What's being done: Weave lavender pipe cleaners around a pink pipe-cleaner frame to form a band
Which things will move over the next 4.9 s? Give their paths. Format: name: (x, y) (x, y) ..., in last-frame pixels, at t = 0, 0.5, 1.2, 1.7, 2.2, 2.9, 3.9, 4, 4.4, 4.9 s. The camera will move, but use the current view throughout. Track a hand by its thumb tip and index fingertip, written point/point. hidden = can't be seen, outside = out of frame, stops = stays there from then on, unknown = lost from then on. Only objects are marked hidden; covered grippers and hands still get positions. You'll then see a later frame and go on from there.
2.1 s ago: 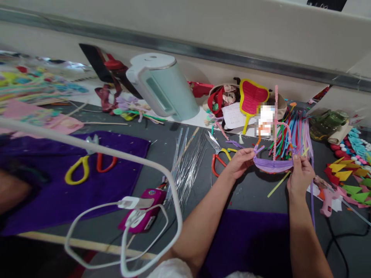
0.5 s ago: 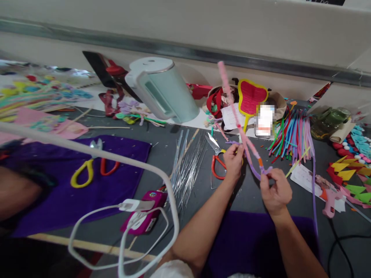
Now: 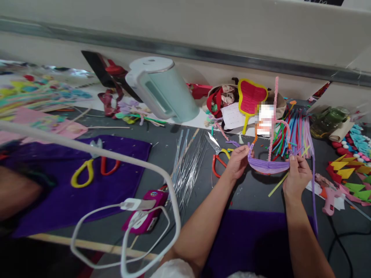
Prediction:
pink pipe-cleaner fan frame with lavender band: (270, 156) (270, 155) (252, 155) (267, 156) (268, 155) (269, 163) (268, 174) (269, 174) (267, 173) (267, 170)
left hand: (251, 150)/(249, 155) (252, 148)/(249, 151) (252, 149)/(251, 147) (253, 149)/(253, 149) (252, 151)/(251, 150) (258, 154)/(259, 154) stops
right hand: (293, 156)/(291, 159) (294, 160)/(292, 161) (262, 178)/(259, 176) (289, 160)/(288, 162) (291, 156)/(288, 158) (282, 162)/(279, 158) (262, 151)/(264, 154) (262, 151)/(264, 154) (267, 154)/(262, 155) (264, 153)/(261, 153)

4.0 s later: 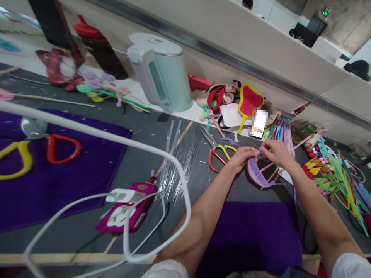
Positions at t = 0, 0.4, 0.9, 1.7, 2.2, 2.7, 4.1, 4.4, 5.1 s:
pink pipe-cleaner fan frame with lavender band: (265, 168) (264, 167) (264, 165) (265, 167) (265, 168) (266, 169) (248, 158) (243, 163) (244, 165)
right hand: (261, 148)/(262, 152) (266, 151)/(261, 152) (262, 151)/(259, 150) (264, 148)/(262, 151) (264, 151)/(265, 153) (263, 151)/(264, 154) (267, 161)/(263, 163) (261, 162)/(261, 161) (262, 164)/(259, 161)

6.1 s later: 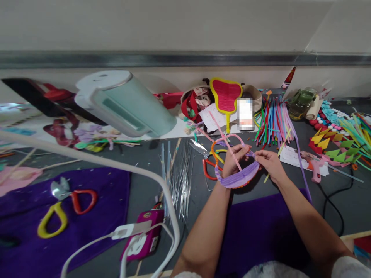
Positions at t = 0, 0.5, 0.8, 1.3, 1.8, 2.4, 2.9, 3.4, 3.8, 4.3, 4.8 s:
pink pipe-cleaner fan frame with lavender band: (238, 165) (237, 165) (240, 166) (242, 166) (258, 153) (252, 145) (251, 143) (250, 142) (255, 145) (255, 145) (251, 142)
left hand: (250, 148)/(251, 148) (250, 148)/(251, 148) (254, 149)/(254, 152) (255, 150)/(255, 153) (272, 174)/(274, 154) (264, 154)/(266, 146) (263, 154)/(264, 148) (262, 153)/(264, 147) (265, 155)/(265, 148) (265, 155)/(265, 148) (261, 155)/(263, 150)
right hand: (254, 157)/(254, 157) (253, 159)/(253, 158) (251, 160)/(252, 157) (254, 159)/(250, 157) (275, 144)/(276, 147) (276, 144)/(274, 146) (277, 142)/(275, 146) (276, 142)/(276, 145) (271, 145)/(271, 144) (270, 145)/(271, 145) (268, 147)/(269, 150)

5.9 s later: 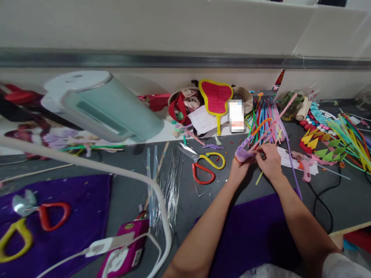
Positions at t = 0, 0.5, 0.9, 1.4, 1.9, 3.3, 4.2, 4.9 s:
pink pipe-cleaner fan frame with lavender band: (250, 144) (243, 144) (242, 144) (240, 144) (246, 146) (249, 145) (242, 144) (242, 145)
right hand: (259, 152)/(257, 152) (266, 146)/(263, 148) (265, 144)/(265, 148) (264, 146)/(263, 147) (259, 148)/(261, 146) (260, 151)/(257, 151) (262, 147)/(263, 151) (262, 147)/(262, 150)

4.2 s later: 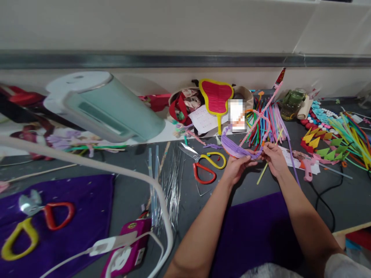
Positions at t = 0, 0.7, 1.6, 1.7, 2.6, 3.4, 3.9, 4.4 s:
pink pipe-cleaner fan frame with lavender band: (243, 143) (243, 144) (243, 144) (243, 144) (246, 146) (247, 146) (246, 146) (251, 148)
right hand: (263, 146)/(264, 150) (263, 146)/(263, 150) (264, 147)/(264, 150) (264, 147)/(264, 150) (261, 147)/(262, 146) (261, 155)/(263, 155) stops

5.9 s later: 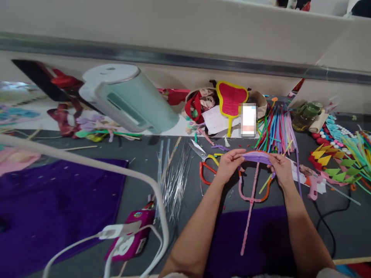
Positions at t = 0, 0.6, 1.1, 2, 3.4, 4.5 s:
pink pipe-cleaner fan frame with lavender band: (256, 171) (258, 171) (263, 166) (261, 151) (259, 144) (275, 152)
left hand: (246, 159)/(246, 150) (243, 156)/(242, 164) (250, 162)/(250, 164) (253, 167)/(247, 146) (250, 157)/(248, 155) (262, 181)/(264, 162)
right hand: (269, 157)/(266, 156) (272, 156)/(268, 156) (280, 152)/(274, 153) (274, 156)/(272, 158) (271, 157)/(270, 153) (295, 153)/(294, 152)

